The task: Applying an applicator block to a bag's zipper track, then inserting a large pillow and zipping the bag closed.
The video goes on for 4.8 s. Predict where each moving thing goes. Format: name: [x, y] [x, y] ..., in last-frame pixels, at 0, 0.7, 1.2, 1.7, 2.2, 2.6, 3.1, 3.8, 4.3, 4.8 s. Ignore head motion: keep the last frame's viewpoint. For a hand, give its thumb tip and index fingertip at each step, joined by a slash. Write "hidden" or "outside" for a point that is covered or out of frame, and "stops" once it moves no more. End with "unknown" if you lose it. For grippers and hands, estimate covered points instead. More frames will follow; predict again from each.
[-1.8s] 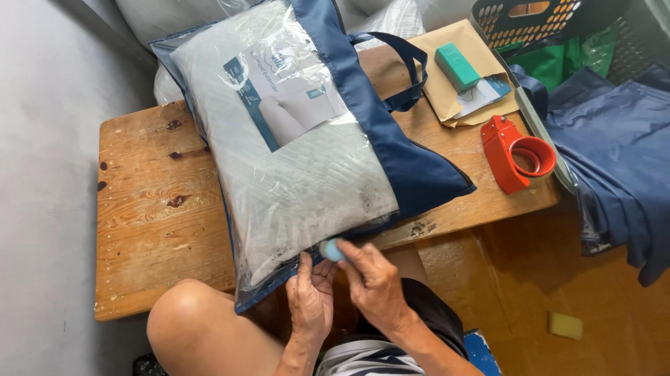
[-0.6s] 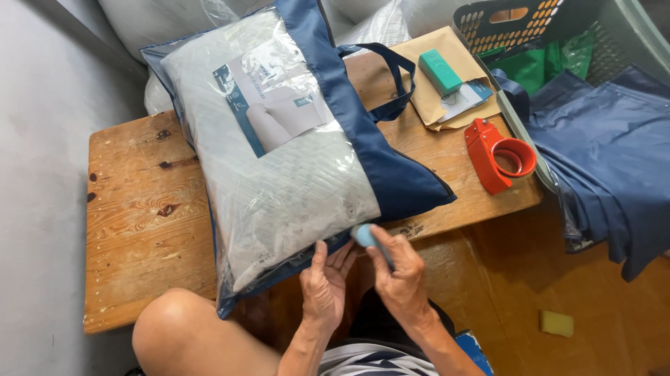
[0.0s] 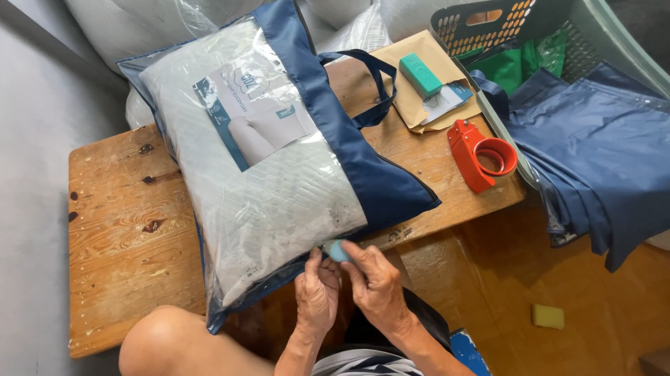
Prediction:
navy and clear bag with pillow: [270, 162] [269, 160] [270, 160] [270, 161] [273, 160] [276, 157] [278, 157] [255, 164] [264, 148] [269, 126]
light blue applicator brush: [339, 252] [377, 233] [372, 235] [391, 227] [429, 214] [440, 213] [452, 211] [430, 228] [391, 198] [344, 191]
left hand: [315, 248]/[330, 241] [336, 237]/[353, 230] [352, 222]/[369, 227] [356, 227]/[376, 225] [384, 217]/[403, 212] [384, 220]/[403, 215] [407, 217]/[420, 219] [337, 283]/[340, 278] [203, 251]/[150, 246] [211, 202]/[156, 203]
right hand: [348, 260]/[346, 240] [377, 245]/[377, 224] [380, 242]/[381, 222] [397, 236]/[398, 216] [427, 223]/[432, 205] [440, 222]/[444, 204] [451, 223]/[453, 204] [431, 237]/[437, 216] [377, 207]/[395, 178] [334, 215]/[343, 179]

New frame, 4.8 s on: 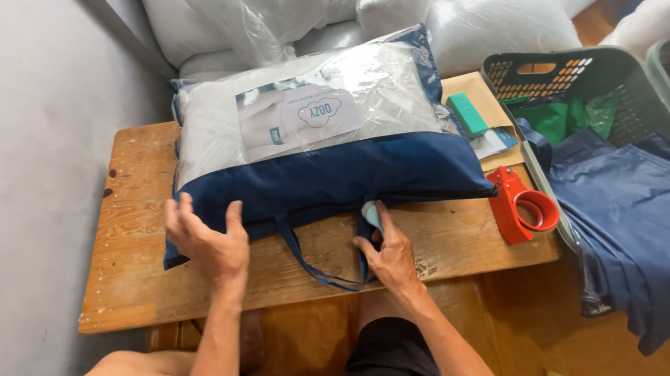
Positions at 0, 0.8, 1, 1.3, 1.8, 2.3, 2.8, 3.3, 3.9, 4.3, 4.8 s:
navy and clear bag with pillow: [312, 141] [298, 148] stops
light blue applicator brush: [373, 216] [296, 264] [284, 234] [289, 246] [293, 236] [293, 236] [300, 274] [323, 331] [316, 360] [314, 277] [312, 279]
left hand: [244, 205]/[192, 198] [297, 261]/[300, 257] [304, 260]/[301, 256] [304, 260]/[299, 254] [306, 260]/[291, 257] [307, 266]/[288, 260] [284, 244]/[300, 231] [294, 248]/[299, 232] [297, 246]/[301, 231] [297, 246]/[299, 233] [299, 248]/[296, 242]
right hand: [359, 239]/[374, 204] [313, 269]/[295, 252] [295, 237]/[281, 228] [297, 249]/[287, 241] [302, 240]/[291, 232] [304, 243]/[291, 233] [308, 272]/[303, 271] [323, 318]/[311, 318] [319, 347]/[305, 347] [322, 287]/[319, 266] [320, 291]/[320, 277]

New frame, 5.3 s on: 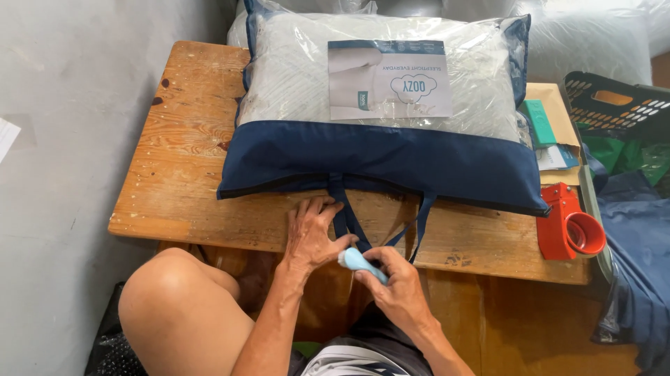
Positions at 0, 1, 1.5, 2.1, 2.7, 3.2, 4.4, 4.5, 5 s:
light blue applicator brush: [357, 262] [344, 291] [364, 284] [348, 305] [362, 316] [373, 254] [370, 243] [392, 232] [365, 255]
left hand: [352, 238]/[342, 206] [342, 218]/[342, 200] [340, 217]/[340, 200] [340, 217]/[340, 200] [337, 243]/[358, 241] [343, 244]/[338, 259] [337, 252]/[340, 245] [336, 252]/[342, 245] [354, 251]/[358, 253]
right hand: [359, 271]/[365, 261] [354, 282]/[345, 282] [375, 274]/[365, 276] [362, 300]/[357, 301] [371, 319]/[358, 310] [379, 266]/[375, 247] [381, 253]/[374, 239] [397, 246]/[393, 232] [377, 266]/[367, 249]

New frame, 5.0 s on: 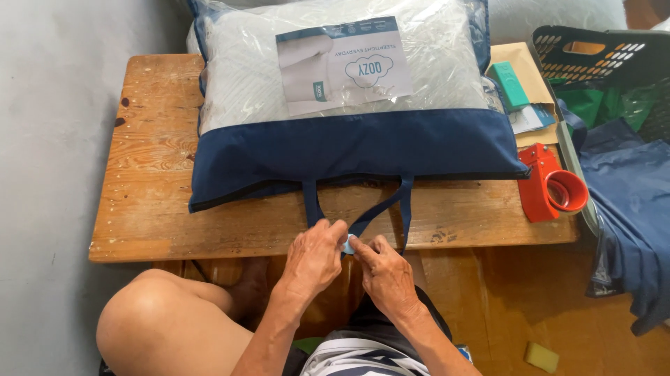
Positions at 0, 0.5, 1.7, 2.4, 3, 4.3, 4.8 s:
light blue applicator brush: [350, 245] [345, 246] [343, 240] [366, 230] [367, 206] [368, 211] [343, 226]
left hand: [336, 243]/[341, 244] [334, 223]/[370, 211] [345, 247]/[372, 197] [336, 245]/[375, 199] [338, 252]/[375, 188] [367, 169]/[367, 189] [361, 156]/[373, 186]
right hand: [363, 255]/[350, 239] [358, 256]/[348, 242] [355, 241]/[344, 232] [377, 240]/[366, 225] [378, 219]/[366, 207] [379, 225]/[369, 206] [355, 238]/[344, 220]

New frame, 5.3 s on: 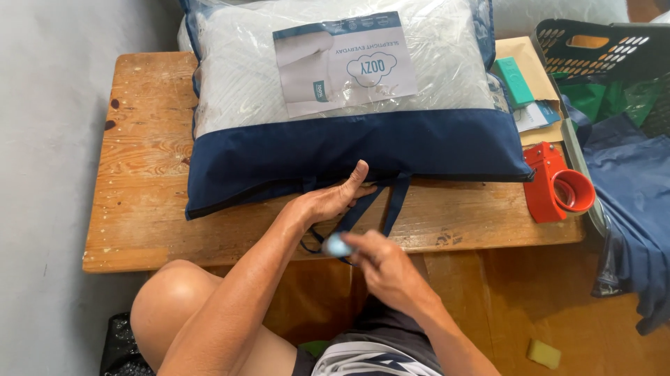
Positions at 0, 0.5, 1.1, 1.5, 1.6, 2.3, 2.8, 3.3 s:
navy and clear bag with pillow: [348, 96] [348, 96] [348, 96] [348, 96] [348, 96] [347, 110] stops
light blue applicator brush: [338, 245] [319, 281] [338, 224] [315, 292] [337, 280] [381, 212] [361, 260] [361, 259]
left hand: [361, 158]/[376, 191] [355, 157]/[373, 190] [362, 154]/[377, 193] [356, 211]/[375, 190] [347, 221]/[370, 190] [358, 255]/[357, 261] [351, 263]/[357, 265] [350, 261]/[361, 263]
right hand: [356, 257]/[341, 241] [342, 283]/[320, 271] [349, 240]/[335, 221] [332, 297]/[312, 282] [351, 287]/[337, 271] [390, 228]/[376, 216] [378, 261]/[360, 247] [377, 266]/[356, 252]

